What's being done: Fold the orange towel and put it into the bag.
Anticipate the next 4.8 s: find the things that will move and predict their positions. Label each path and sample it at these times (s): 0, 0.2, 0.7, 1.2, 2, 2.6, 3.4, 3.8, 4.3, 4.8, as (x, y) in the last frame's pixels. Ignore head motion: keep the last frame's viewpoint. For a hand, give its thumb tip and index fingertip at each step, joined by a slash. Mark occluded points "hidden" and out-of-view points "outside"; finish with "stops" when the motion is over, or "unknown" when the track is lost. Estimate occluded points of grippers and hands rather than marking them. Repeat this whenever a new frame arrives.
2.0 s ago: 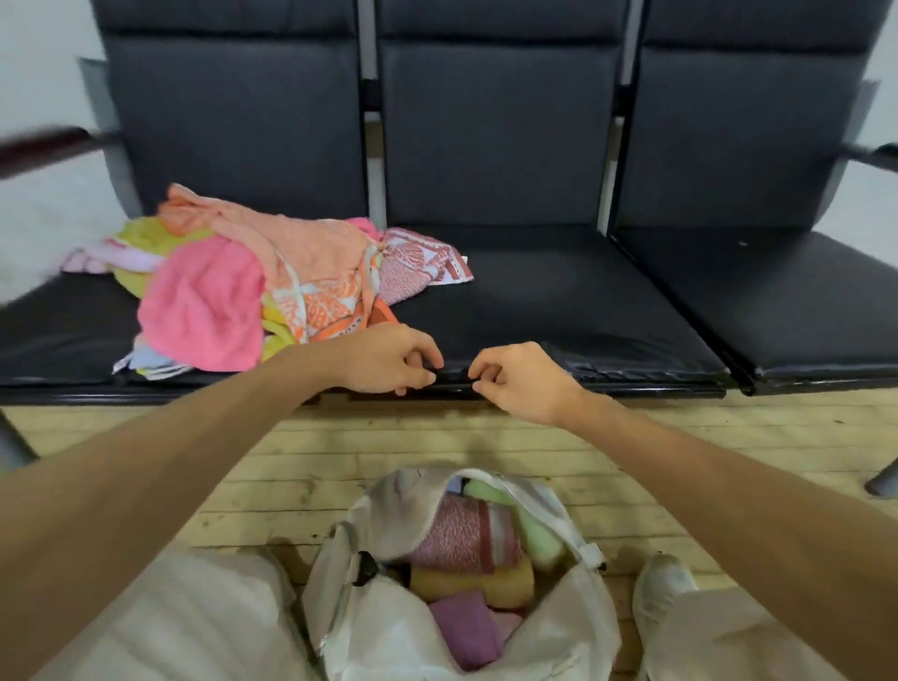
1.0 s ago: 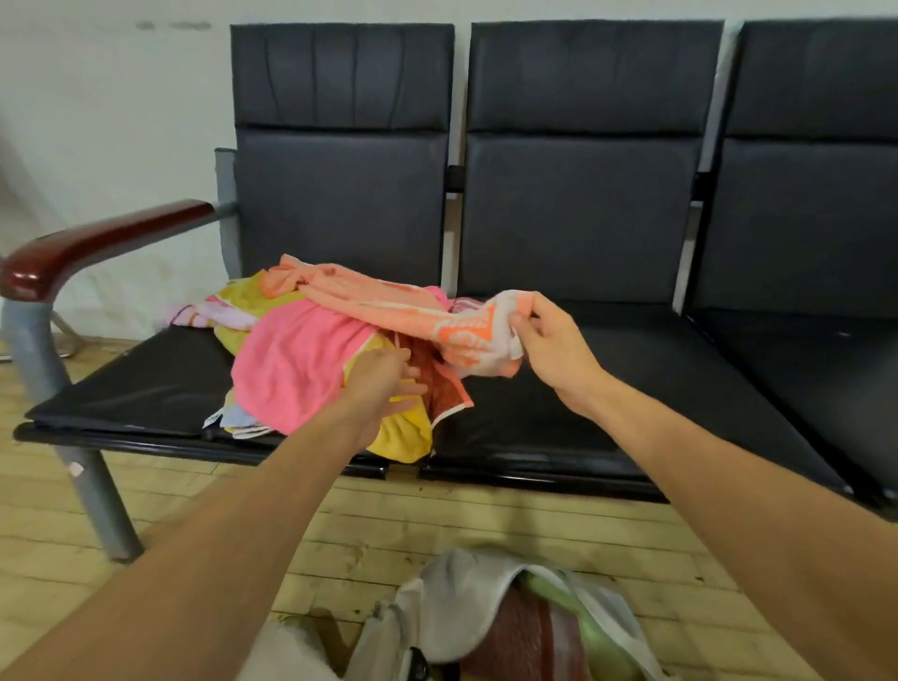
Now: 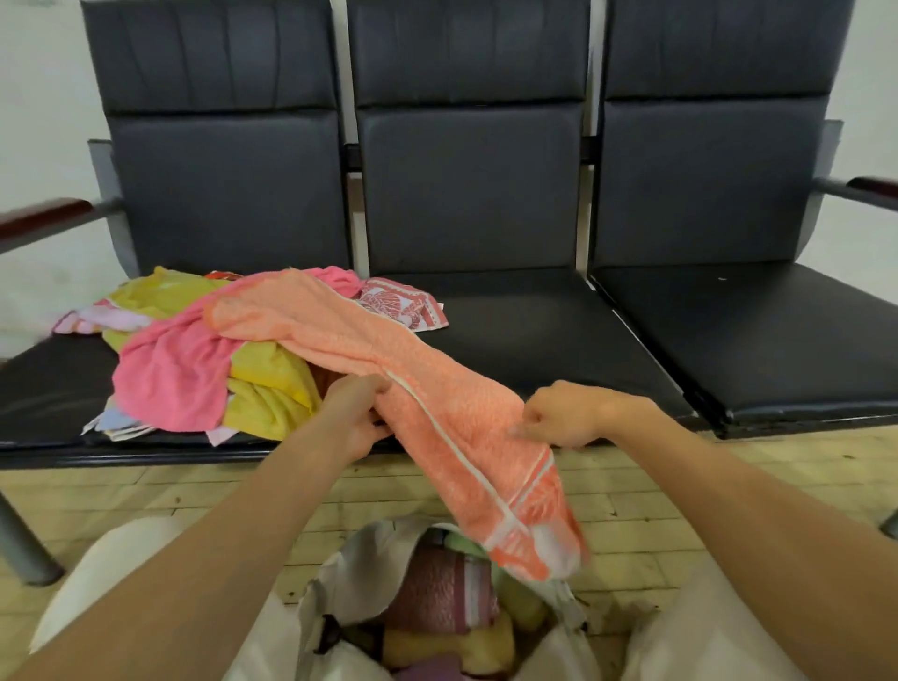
orange leaf-patterned towel: (414, 393) (415, 389) (409, 409) (416, 422) (477, 431) (470, 445) (461, 448) (451, 457) (454, 453) (459, 490)
left hand: (392, 387)/(387, 373) (403, 399)/(398, 381) (390, 394)/(395, 399) (381, 443)/(375, 440) (354, 334)/(370, 342) (327, 350)/(336, 363) (314, 344)/(317, 324) (307, 332)/(326, 333) (319, 344)/(325, 349) (371, 333)/(372, 360)
right hand: (505, 431)/(546, 445) (471, 403)/(464, 384) (481, 397)/(503, 397) (516, 424)/(520, 416) (581, 311)/(572, 341) (623, 311)/(603, 302) (605, 332)/(602, 329) (599, 342)/(598, 325) (590, 335)/(590, 355) (550, 398)/(531, 410)

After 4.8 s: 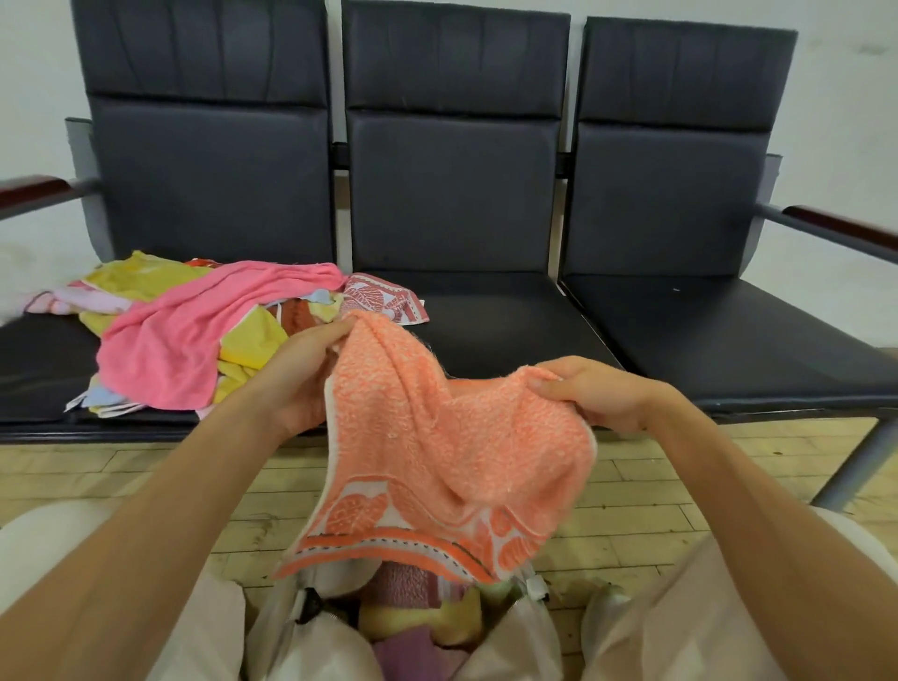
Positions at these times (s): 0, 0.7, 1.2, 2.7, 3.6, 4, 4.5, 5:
orange leaf-patterned towel: (446, 452) (449, 376) (450, 409) (459, 402) (443, 375) (444, 390) (441, 374) (440, 378)
left hand: (368, 318)/(370, 341) (293, 305)/(307, 305) (310, 307)/(312, 302) (385, 376)/(376, 370) (345, 315)/(357, 319) (346, 376)/(361, 385) (356, 376)/(359, 376) (349, 375)/(320, 366)
right hand: (523, 382)/(506, 394) (598, 308)/(591, 318) (596, 309)/(589, 311) (542, 313)/(533, 321) (551, 306)/(539, 309) (535, 385)/(525, 397) (533, 375)/(548, 395) (530, 383)/(549, 381)

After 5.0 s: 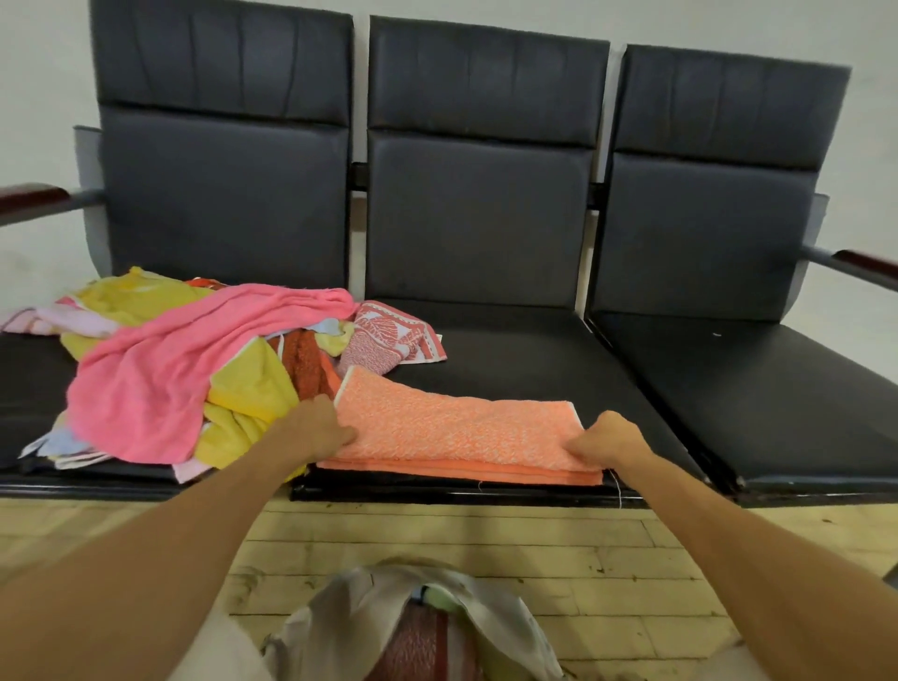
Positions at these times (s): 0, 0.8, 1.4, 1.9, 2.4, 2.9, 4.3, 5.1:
orange leaf-patterned towel: (460, 433) (488, 444) (485, 452) (480, 538) (495, 580) (486, 504) (504, 503) (520, 469)
left hand: (356, 424)/(323, 411) (462, 356)/(463, 358) (499, 445)/(511, 427) (469, 499)/(484, 366) (470, 522)/(446, 492) (415, 441)/(430, 394) (452, 482)/(449, 466) (437, 451)/(441, 410)
right hand: (566, 443)/(587, 441) (554, 448)/(547, 457) (517, 440)/(517, 436) (489, 472)/(463, 454) (563, 578)/(529, 526) (557, 431)/(538, 406) (578, 488)/(556, 470) (594, 459)/(579, 402)

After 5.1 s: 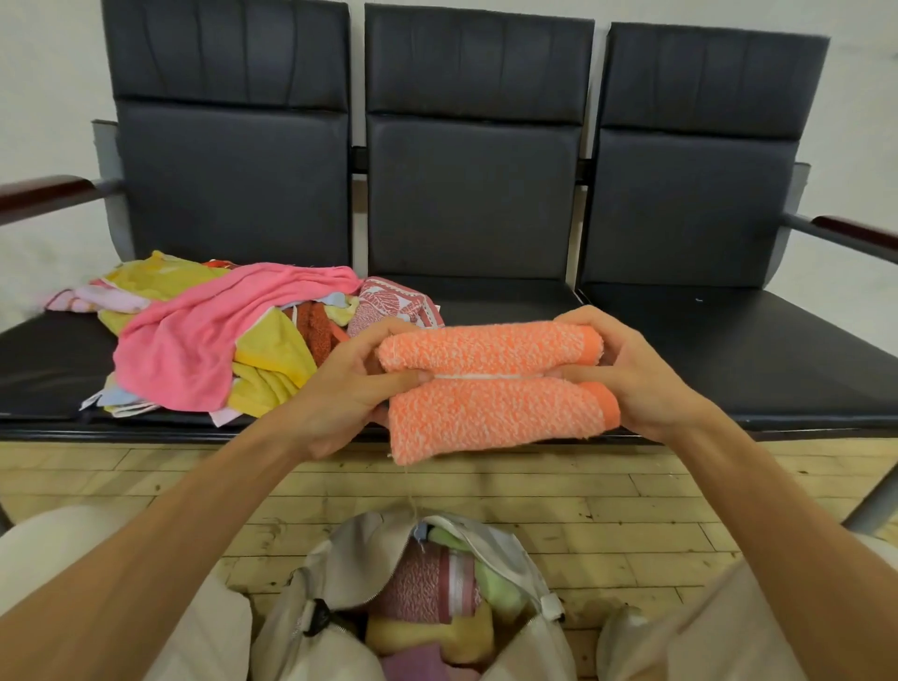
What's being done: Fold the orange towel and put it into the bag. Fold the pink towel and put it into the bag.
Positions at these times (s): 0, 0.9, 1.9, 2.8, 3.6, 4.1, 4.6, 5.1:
orange leaf-patterned towel: (495, 389) (483, 432) (469, 481) (468, 610) (494, 587) (499, 593) (498, 584) (498, 584)
white bag: (415, 611) (415, 611) (415, 611) (422, 663) (412, 670) (418, 680) (411, 655) (418, 598)
left hand: (428, 374)/(431, 344) (424, 411)/(451, 390) (441, 521)/(456, 480) (469, 543)/(493, 520) (490, 506)/(490, 507) (512, 521)/(513, 522) (489, 501)/(501, 494) (294, 373)/(312, 363)
right hand: (554, 379)/(543, 337) (502, 435)/(490, 392) (485, 531)/(457, 457) (497, 646)/(492, 614) (491, 621)/(500, 616) (496, 621)/(529, 618) (524, 561)/(515, 559) (391, 381)/(386, 376)

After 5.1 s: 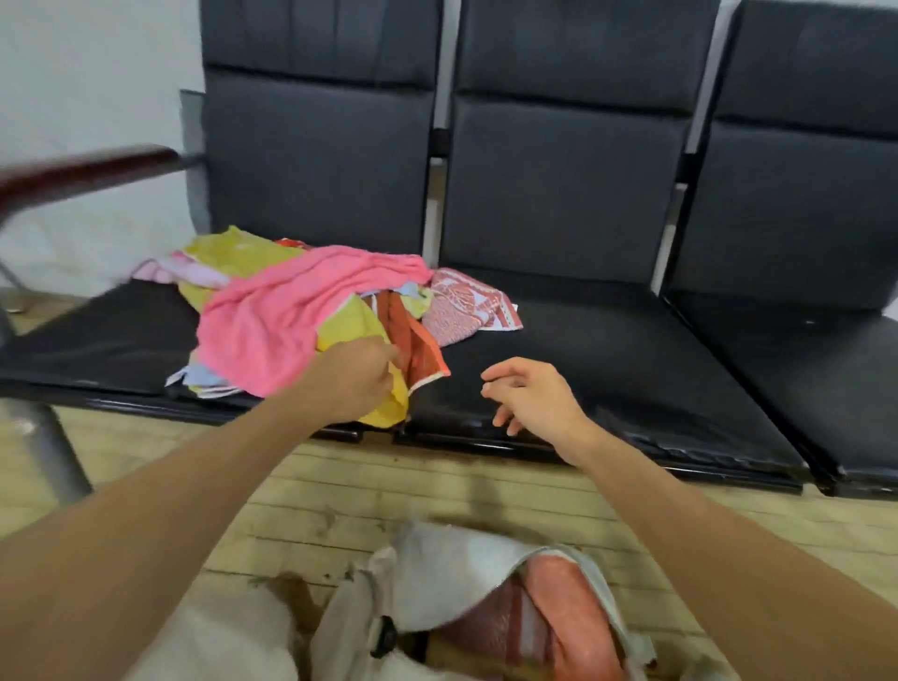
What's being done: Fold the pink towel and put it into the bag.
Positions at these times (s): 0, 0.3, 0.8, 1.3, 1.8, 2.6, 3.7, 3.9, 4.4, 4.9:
bright pink towel: (283, 309) (287, 306) (357, 299) (506, 359) (609, 432) (532, 412) (537, 467) (537, 462) (541, 450) (549, 449)
left hand: (385, 371)/(401, 361) (288, 385)/(274, 383) (344, 267)/(355, 279) (509, 326)/(517, 353) (506, 396)/(487, 375) (544, 416)/(537, 412) (479, 415)/(484, 420) (464, 383)/(470, 379) (468, 341)/(463, 345) (438, 310)/(460, 318)
right hand: (489, 390)/(483, 383) (392, 387)/(387, 380) (393, 273)/(364, 305) (572, 322)/(541, 301) (703, 403)/(707, 399) (589, 430)/(583, 427) (644, 440)/(629, 443) (690, 421)/(676, 424) (711, 372)/(696, 349) (803, 353)/(784, 338)

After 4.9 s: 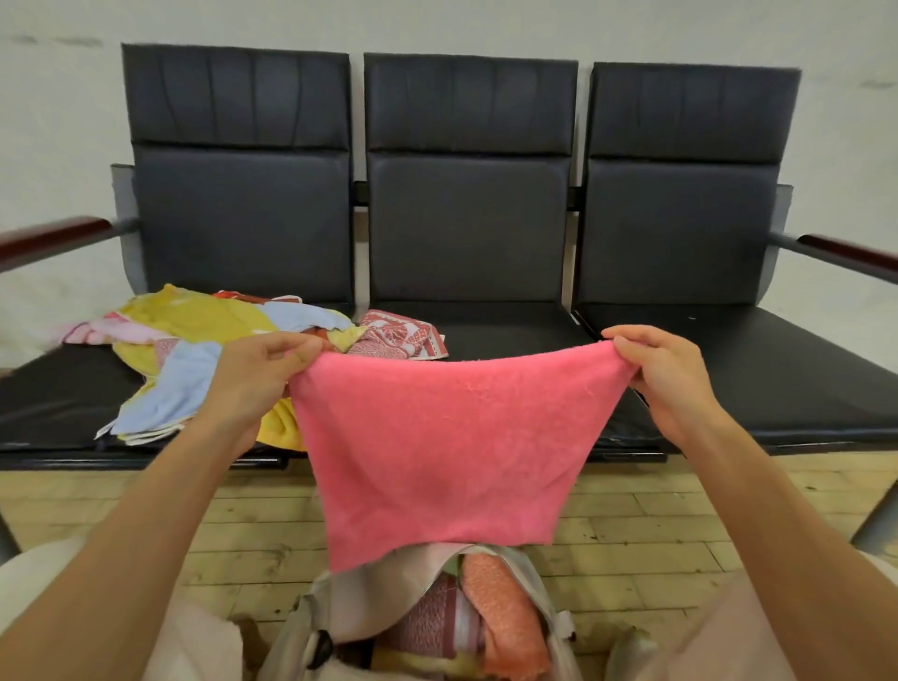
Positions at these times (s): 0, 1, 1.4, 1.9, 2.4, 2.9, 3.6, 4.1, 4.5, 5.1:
bright pink towel: (449, 449) (476, 405) (455, 386) (459, 383) (466, 374) (471, 429) (453, 412) (453, 414) (451, 417) (463, 429)
left hand: (320, 340)/(334, 344) (332, 286)/(334, 253) (303, 209)/(299, 202) (293, 210)/(288, 212) (331, 246)/(324, 244) (379, 404)/(377, 404) (373, 386)/(372, 392) (356, 418)/(354, 429) (361, 407)/(329, 397) (360, 370)/(357, 373)
right hand: (616, 343)/(599, 333) (646, 286)/(632, 302) (650, 239)/(637, 236) (633, 249)/(636, 237) (618, 252)/(595, 253) (565, 378)/(550, 380) (544, 382)/(532, 382) (577, 411)/(591, 427) (571, 405)/(574, 417) (536, 428)/(539, 434)

